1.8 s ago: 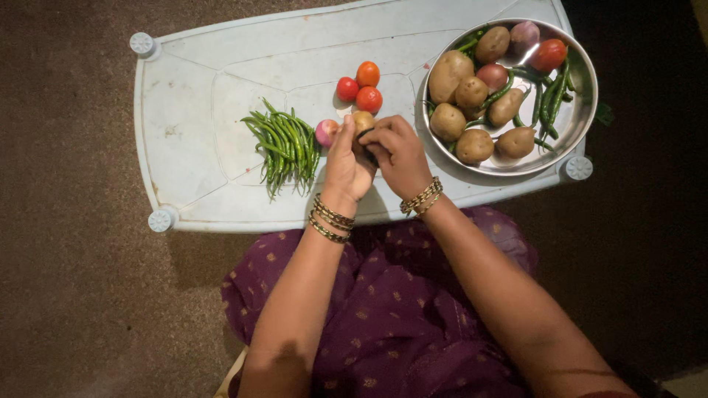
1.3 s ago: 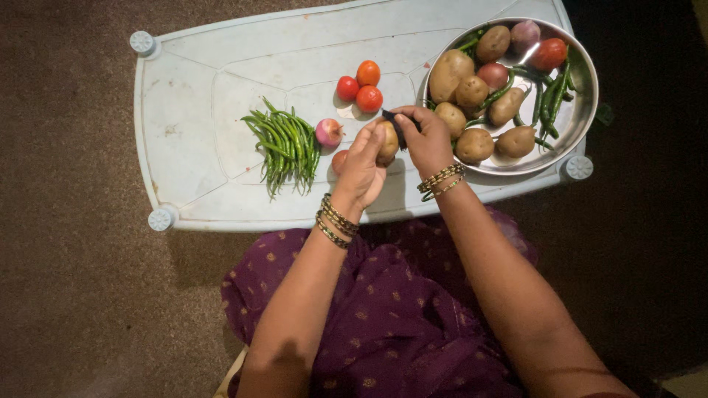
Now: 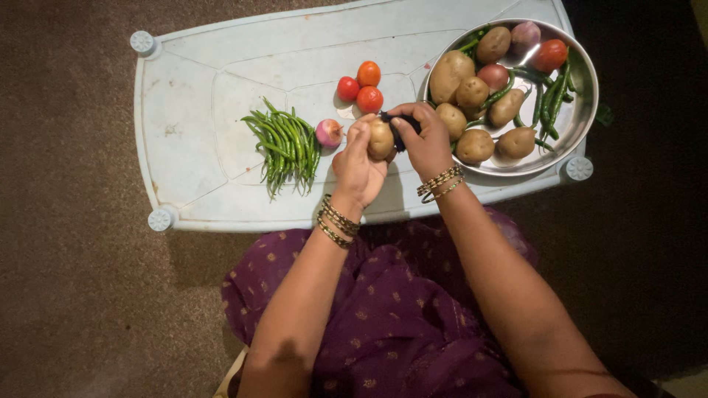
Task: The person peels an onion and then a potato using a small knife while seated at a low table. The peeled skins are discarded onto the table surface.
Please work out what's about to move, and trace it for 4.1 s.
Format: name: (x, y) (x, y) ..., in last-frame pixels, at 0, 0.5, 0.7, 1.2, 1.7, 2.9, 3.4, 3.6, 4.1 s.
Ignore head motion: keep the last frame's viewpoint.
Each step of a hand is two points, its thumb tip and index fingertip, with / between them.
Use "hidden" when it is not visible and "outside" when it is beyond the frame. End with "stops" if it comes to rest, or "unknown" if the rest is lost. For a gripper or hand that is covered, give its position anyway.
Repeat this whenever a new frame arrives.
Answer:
small light-brown potato: (379, 139) (379, 139) (373, 142) (360, 127) (386, 141) (380, 143) (379, 142) (363, 131) (366, 129)
small black cloth: (399, 127) (400, 126) (383, 122) (362, 139) (403, 130) (391, 129) (395, 125) (369, 133) (369, 135)
left hand: (361, 126)/(373, 117) (359, 124)/(376, 116) (356, 127)/(370, 117) (344, 123)/(355, 109) (380, 134)/(384, 121) (370, 126)/(375, 115) (364, 127)/(374, 117) (346, 123)/(358, 112) (350, 122)/(360, 113)
right hand: (395, 123)/(394, 116) (396, 123)/(393, 115) (385, 131)/(381, 123) (365, 152)/(362, 144) (398, 119)/(393, 117) (389, 130)/(385, 119) (391, 123)/(390, 116) (376, 143)/(372, 134) (377, 143)/(373, 134)

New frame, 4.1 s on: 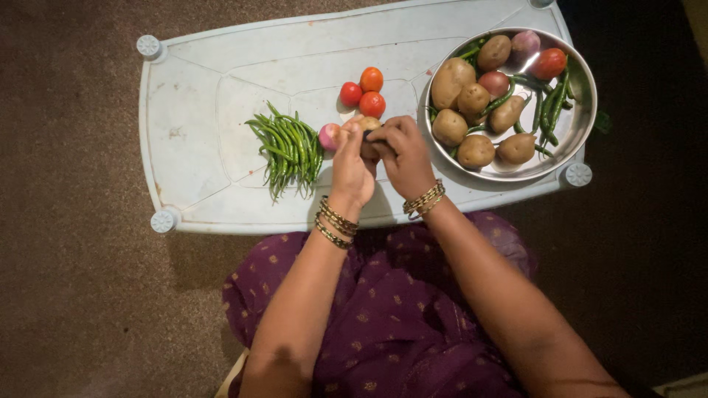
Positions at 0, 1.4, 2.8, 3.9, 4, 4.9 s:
small light-brown potato: (367, 133) (375, 146) (399, 202) hidden hidden (402, 236)
small black cloth: (371, 138) (390, 132) (413, 182) (422, 258) (426, 247) (443, 221)
left hand: (352, 126)/(361, 117) (364, 125)/(369, 119) (388, 195)/(393, 179) (409, 252)/(407, 239) (399, 250)/(400, 238) (394, 234)/(387, 212)
right hand: (378, 147)/(374, 137) (389, 132)/(387, 124) (422, 168)/(412, 167) (432, 241)/(408, 232) (452, 235)/(425, 225) (442, 224)/(438, 214)

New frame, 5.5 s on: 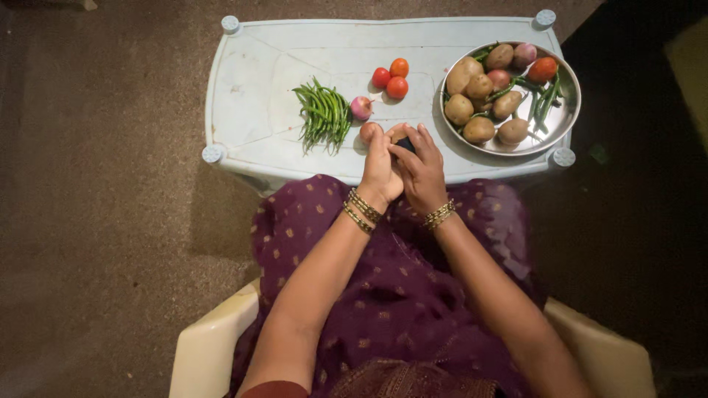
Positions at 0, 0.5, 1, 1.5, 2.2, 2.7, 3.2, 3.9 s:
small light-brown potato: (407, 161) (408, 134) (406, 134) (403, 133) stops
small black cloth: (405, 147) (408, 112) hidden hidden hidden (405, 109) (385, 115) hidden
left hand: (373, 125)/(408, 125) (386, 112)/(414, 112) (366, 110)/(397, 110) (376, 114)/(413, 114) (375, 116)/(401, 111) (392, 120)/(394, 110) (374, 112)/(383, 106) (400, 121)/(403, 115)
right hand: (399, 161)/(391, 146) (414, 108)/(407, 103) (387, 127)/(383, 110) (414, 106)/(404, 109) (392, 116)/(389, 103) (412, 108)/(407, 102) (387, 122)/(385, 99) (410, 111)/(402, 106)

